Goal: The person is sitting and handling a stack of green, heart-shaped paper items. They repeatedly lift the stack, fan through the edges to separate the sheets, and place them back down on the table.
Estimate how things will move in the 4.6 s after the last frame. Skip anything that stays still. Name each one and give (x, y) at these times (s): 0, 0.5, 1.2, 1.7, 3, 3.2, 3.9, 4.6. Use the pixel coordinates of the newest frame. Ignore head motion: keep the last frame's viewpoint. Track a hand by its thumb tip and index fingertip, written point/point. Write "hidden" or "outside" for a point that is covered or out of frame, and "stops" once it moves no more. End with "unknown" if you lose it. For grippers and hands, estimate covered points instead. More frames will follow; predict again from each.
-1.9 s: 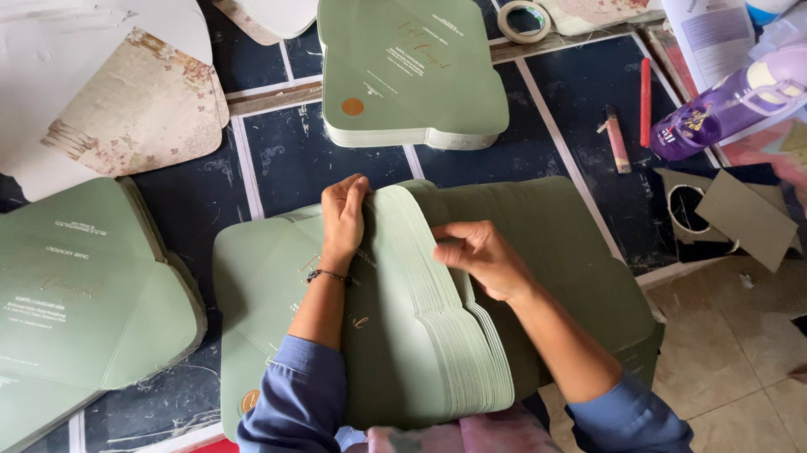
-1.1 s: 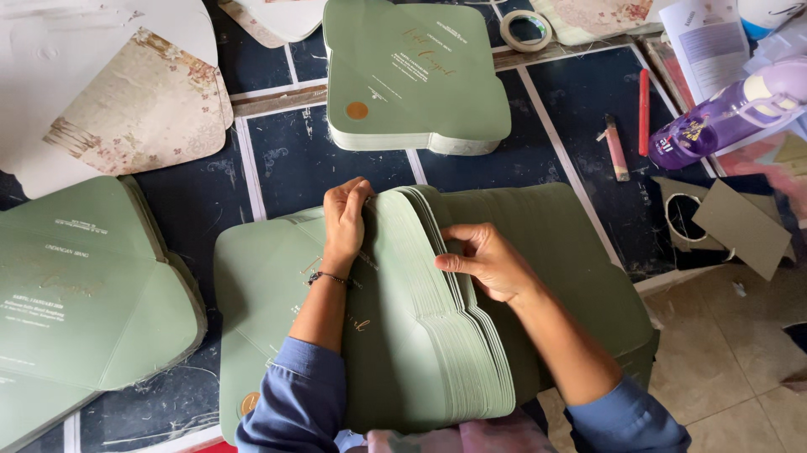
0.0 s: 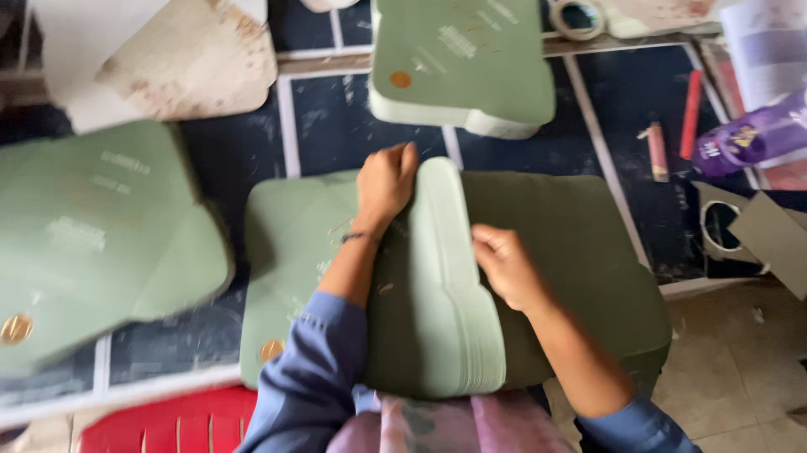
small batch of green die-cut sheets: (378, 277) (406, 268) (404, 267) (403, 268) (405, 268) (407, 267) (399, 269) (387, 269)
left hand: (417, 156)/(412, 178) (446, 141)/(441, 170) (424, 144)/(422, 173) (420, 141)/(417, 176) (400, 140)/(411, 162) (407, 142)/(419, 164) (423, 143)/(424, 166) (399, 149)/(403, 165)
right hand: (468, 251)/(464, 259) (490, 257)/(513, 280) (487, 230)/(503, 241) (488, 233)/(499, 242) (477, 231)/(492, 243) (485, 234)/(498, 201) (469, 255)/(483, 275) (473, 227)/(481, 241)

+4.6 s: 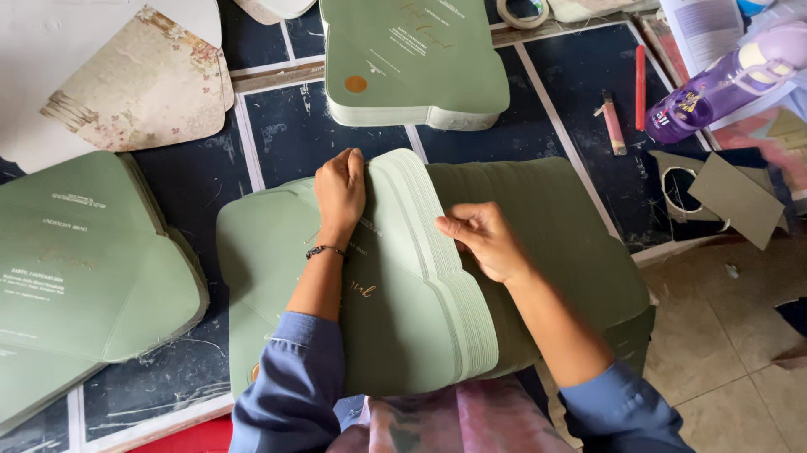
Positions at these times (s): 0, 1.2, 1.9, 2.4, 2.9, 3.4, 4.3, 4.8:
left hand: (356, 158)/(364, 174) (345, 156)/(354, 180) (347, 157)/(356, 181) (339, 162)/(346, 183) (341, 163)/(350, 182) stops
right hand: (439, 225)/(448, 237) (430, 232)/(444, 241) (420, 233)/(414, 215) (410, 241)/(404, 221) (423, 226)/(415, 162) (404, 239)/(398, 215) (403, 241)/(396, 220) (413, 246)/(412, 213)

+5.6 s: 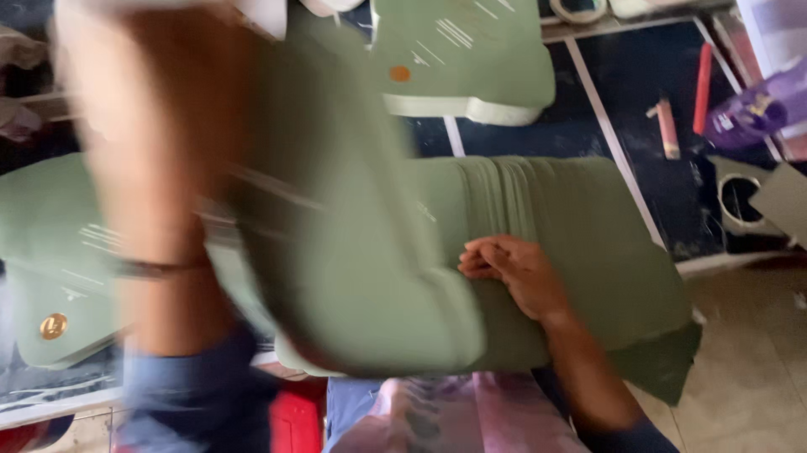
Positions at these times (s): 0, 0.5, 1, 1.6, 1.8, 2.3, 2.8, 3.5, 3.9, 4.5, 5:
small batch of green die-cut sheets: (322, 208) (104, 250) (89, 291) stops
large fanned stack of green die-cut sheets: (517, 258) (517, 258) (517, 258) (517, 258) (451, 268) (468, 265) (473, 261) (471, 263) (471, 263) (484, 260) (490, 258)
left hand: (185, 11)/(173, 53) (77, 128)/(61, 156) (115, 153)/(92, 148) (270, 361)/(259, 328) (291, 353)/(275, 321) (328, 356)/(296, 324) (347, 361)/(311, 327) (326, 320)/(305, 296) (349, 325)/(323, 284) (356, 304)/(320, 268) (387, 314)/(349, 265)
right hand: (488, 256)/(469, 256) (482, 248)/(470, 244) (476, 257)/(467, 254) (658, 256)/(669, 254) (657, 270)/(672, 269) (667, 243)/(697, 269) (642, 231)/(662, 255) (642, 229)/(658, 258) (640, 235)/(641, 247) (639, 236)/(628, 232) (639, 241)/(625, 234)

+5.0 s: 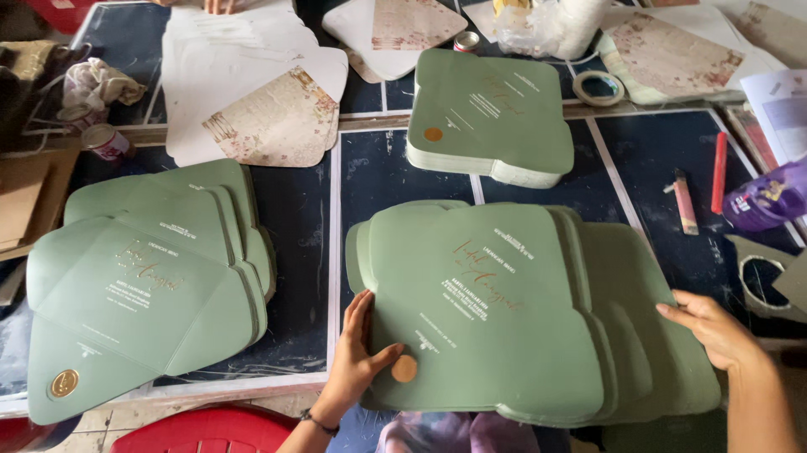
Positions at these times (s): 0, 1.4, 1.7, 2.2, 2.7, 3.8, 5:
large fanned stack of green die-cut sheets: (507, 312) (514, 311) (513, 308) (502, 311) (487, 310) (488, 302) (493, 301)
left hand: (403, 353)/(373, 301) (360, 317)/(364, 308) (366, 317)/(372, 300) (362, 312)/(371, 296) (357, 315)/(346, 293) (341, 322)/(336, 283) (391, 338)/(386, 315)
right hand: (659, 316)/(645, 308) (658, 317)/(645, 311) (659, 317)/(648, 308) (653, 325)/(649, 318) (652, 323)/(688, 340) (609, 371)/(629, 368) (606, 379)/(632, 375)

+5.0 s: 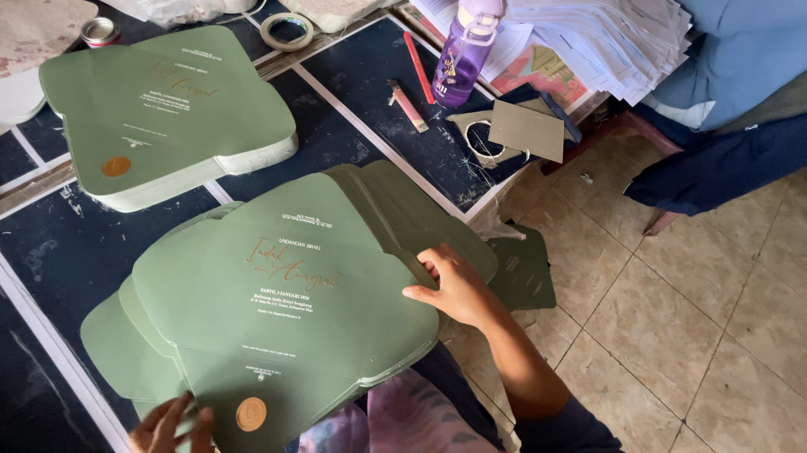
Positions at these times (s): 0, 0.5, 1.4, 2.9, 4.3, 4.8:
large fanned stack of green die-cut sheets: (293, 299) (292, 299) (292, 309) (283, 325) (296, 314) (308, 312)
left hand: (212, 413)/(192, 394) (202, 429)/(192, 396) (196, 402)/(185, 405) (175, 442)/(139, 416) outside outside
right hand: (411, 300)/(426, 282) (408, 295)/(428, 285) (416, 289)/(416, 274) (406, 286)/(412, 269) (479, 270)/(478, 275) (483, 239)/(489, 239)

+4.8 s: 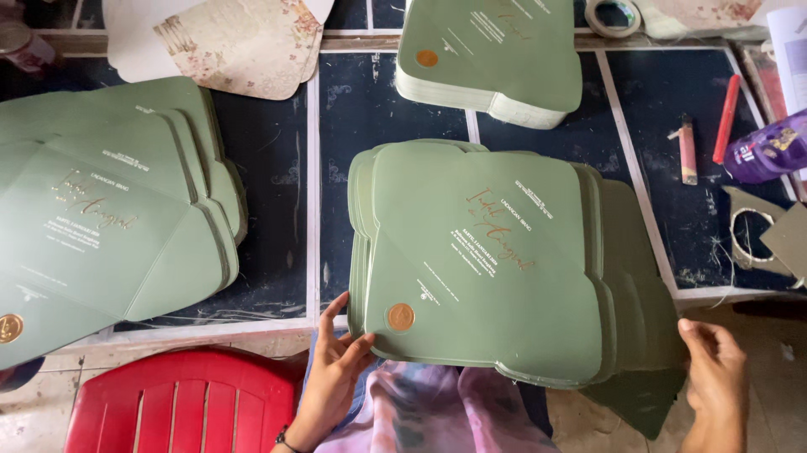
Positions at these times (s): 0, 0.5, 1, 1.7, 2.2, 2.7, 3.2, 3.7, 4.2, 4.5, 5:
large fanned stack of green die-cut sheets: (498, 267) (501, 263) (501, 266) (519, 263) (546, 261) (553, 264) stops
left hand: (371, 343)/(349, 303) (361, 332)/(357, 318) (369, 295)/(339, 304) (408, 285)/(387, 269) (446, 298)/(414, 244) (443, 296)/(409, 246) (434, 287)/(410, 245) stops
right hand: (686, 326)/(691, 330) (687, 284)/(685, 279) (656, 264)/(660, 272) (646, 274)/(638, 255) (677, 250)/(658, 249) (703, 256)/(654, 253) (672, 269)/(651, 258) (671, 270)/(660, 256) (669, 269)/(653, 256) (669, 268)/(655, 255) (672, 267)/(662, 255)

